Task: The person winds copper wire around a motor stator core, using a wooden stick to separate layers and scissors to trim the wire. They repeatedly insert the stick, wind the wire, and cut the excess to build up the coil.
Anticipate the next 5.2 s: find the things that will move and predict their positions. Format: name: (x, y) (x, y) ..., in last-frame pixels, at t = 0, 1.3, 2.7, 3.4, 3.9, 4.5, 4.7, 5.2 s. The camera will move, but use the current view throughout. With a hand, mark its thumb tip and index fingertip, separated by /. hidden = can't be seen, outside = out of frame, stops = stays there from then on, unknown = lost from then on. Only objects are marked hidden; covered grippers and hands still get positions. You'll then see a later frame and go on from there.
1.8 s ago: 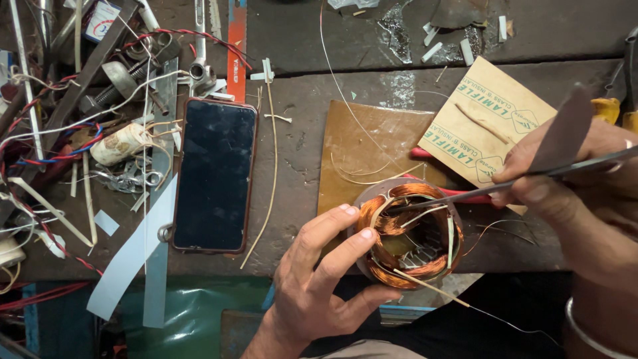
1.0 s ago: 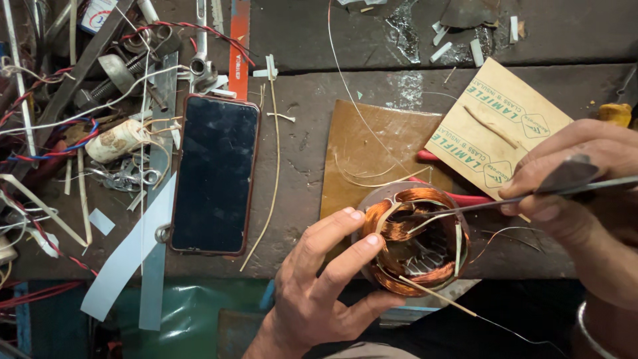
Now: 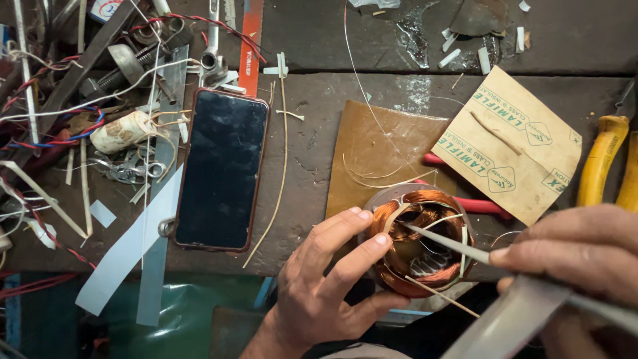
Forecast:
large metal scissors with black handles: (553, 289) (553, 314) (574, 239) (585, 208) (559, 160) (573, 154) (576, 154) (577, 159)
tan Lamiflex insulation sheet: (507, 144) (507, 144) (507, 144) (507, 144) (507, 144) (505, 144) (507, 154) (511, 169)
right hand: (506, 279)/(504, 255) (517, 339)/(516, 299) (557, 262)/(532, 232) (561, 230)/(540, 206) (526, 165)/(517, 159) (548, 164)/(529, 165) (558, 157)/(536, 161) (549, 153)/(540, 152)

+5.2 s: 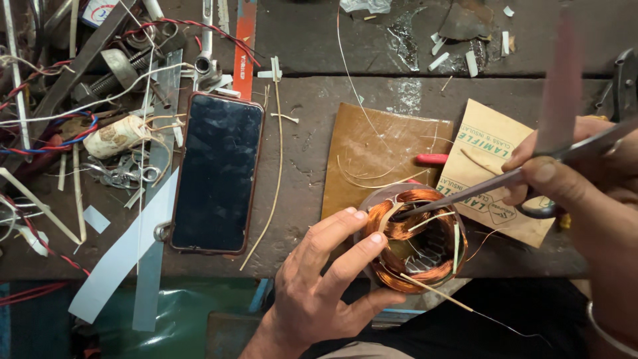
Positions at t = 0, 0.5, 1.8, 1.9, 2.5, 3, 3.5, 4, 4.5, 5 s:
large metal scissors with black handles: (553, 160) (539, 158) (540, 178) (532, 178) outside (607, 128) (598, 155) stops
stator with bright copper windings: (414, 238) (414, 240) (420, 241) (419, 242) (425, 231) (425, 231) (425, 231) (422, 240) (418, 237) (418, 237)
left hand: (408, 300)/(380, 237) (410, 303)/(382, 239) (418, 303)/(389, 240) (418, 302)/(388, 239) (416, 269)/(394, 218) (426, 213)/(432, 205) (409, 225)/(415, 214) (399, 239)/(404, 199) (401, 240)/(404, 205) (396, 235)/(400, 197)
right hand: (528, 155)/(520, 154) (518, 155)/(504, 155) (532, 182)/(503, 180) (528, 182)/(500, 181) outside (600, 132)/(599, 104) (506, 244)/(514, 198) (438, 251)/(440, 210) (426, 229)/(443, 206) (432, 236)/(441, 204)

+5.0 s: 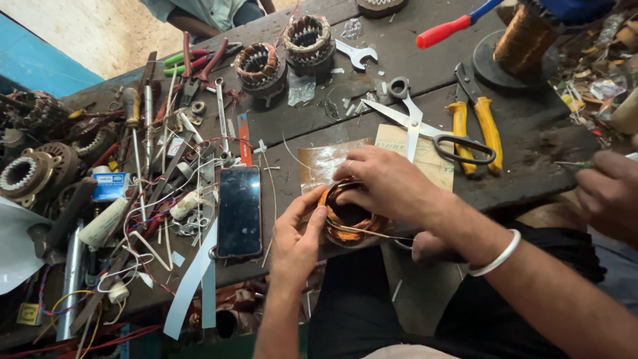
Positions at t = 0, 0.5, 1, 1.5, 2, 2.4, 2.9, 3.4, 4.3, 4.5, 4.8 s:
thin wooden stick: (397, 158) (397, 158) (397, 158) (397, 158) (397, 158) (414, 148) (439, 133) (445, 136) (412, 216) (422, 204) (436, 187)
left hand: (325, 207)/(324, 187) (326, 216)/(313, 189) (291, 239)/(292, 236) (292, 250)/(294, 249) (292, 253)/(294, 252) (291, 255)/(293, 253) (289, 254)/(291, 254) (290, 251)/(292, 250) (397, 189)/(397, 174) (337, 137)/(337, 135) (297, 164)/(270, 133)
right hand: (343, 199)/(341, 179) (345, 194)/(342, 174) (493, 84)/(487, 64) (558, 76)/(534, 74) (422, 149)/(418, 130) (393, 161)/(399, 156) (440, 125)/(437, 113) (438, 154)/(424, 133) (409, 241)/(395, 225) (415, 243)/(397, 226) (429, 205)/(417, 183)

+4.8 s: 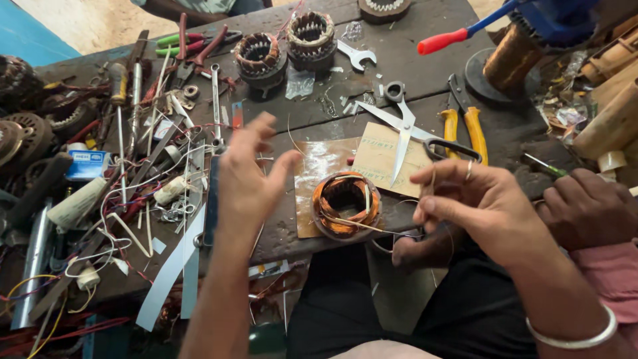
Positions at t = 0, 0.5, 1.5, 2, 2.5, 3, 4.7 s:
large metal scissors with black handles: (407, 129) (407, 129) (407, 129) (407, 129) (407, 129) (417, 120) (323, 260)
thin wooden stick: (432, 189) (420, 171) (381, 252) (379, 263) (361, 280) (328, 276) (246, 244)
left hand: (300, 158)/(276, 126) (327, 172)/(328, 169) (396, 286)/(374, 235) (382, 294)/(370, 252) (348, 289)/(336, 280) (289, 277)/(302, 276) (248, 248)/(235, 250)
right hand: (426, 205)/(415, 183) (417, 182)/(410, 154) (391, 280)/(389, 235) (388, 289)/(385, 237) (381, 281)/(373, 226) (446, 152)/(439, 116) (374, 271)/(365, 255)

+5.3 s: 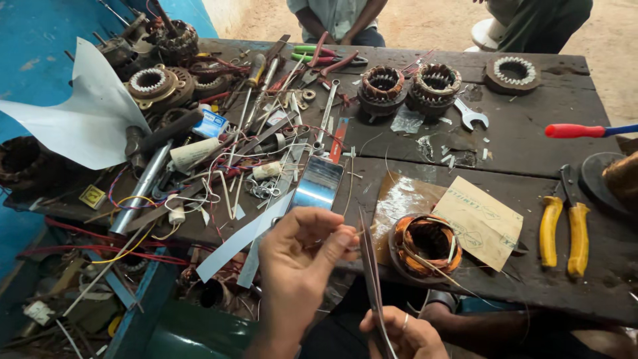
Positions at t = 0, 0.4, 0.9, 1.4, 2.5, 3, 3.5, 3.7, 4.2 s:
large metal scissors with black handles: (375, 294) (378, 301) (379, 302) (397, 320) (539, 209) (533, 225) stops
thin wooden stick: (357, 233) (367, 256) (348, 280) (362, 294) hidden (389, 211) (391, 187) (397, 193) (407, 196)
left hand: (347, 234)/(343, 222) (349, 238)/(378, 226) (359, 275)/(389, 254) (358, 299)/(391, 282) (358, 207)/(359, 178) (379, 214)/(380, 199) (398, 197)/(397, 181) (400, 198)/(398, 179) (404, 199)/(403, 179)
right hand: (389, 349)/(369, 326) outside/(375, 346) outside/(381, 344) outside/(392, 354) (539, 263)/(566, 214) (441, 231)/(445, 214) (418, 218)/(421, 214) stops

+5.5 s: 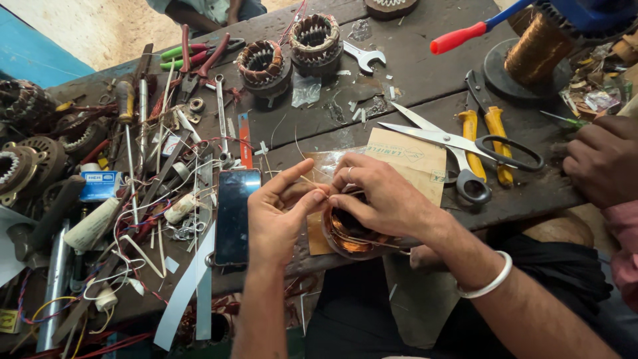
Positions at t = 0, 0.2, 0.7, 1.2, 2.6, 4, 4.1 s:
left hand: (319, 193)/(310, 163) (320, 193)/(310, 163) (326, 196)/(317, 168) (334, 197)/(329, 172) (327, 195)/(328, 185) (333, 194)/(329, 191) (334, 194)/(328, 190)
right hand: (334, 202)/(338, 195) (337, 207)/(335, 197) (339, 202)/(338, 189) (365, 185)/(364, 167) (337, 201)/(337, 190) stops

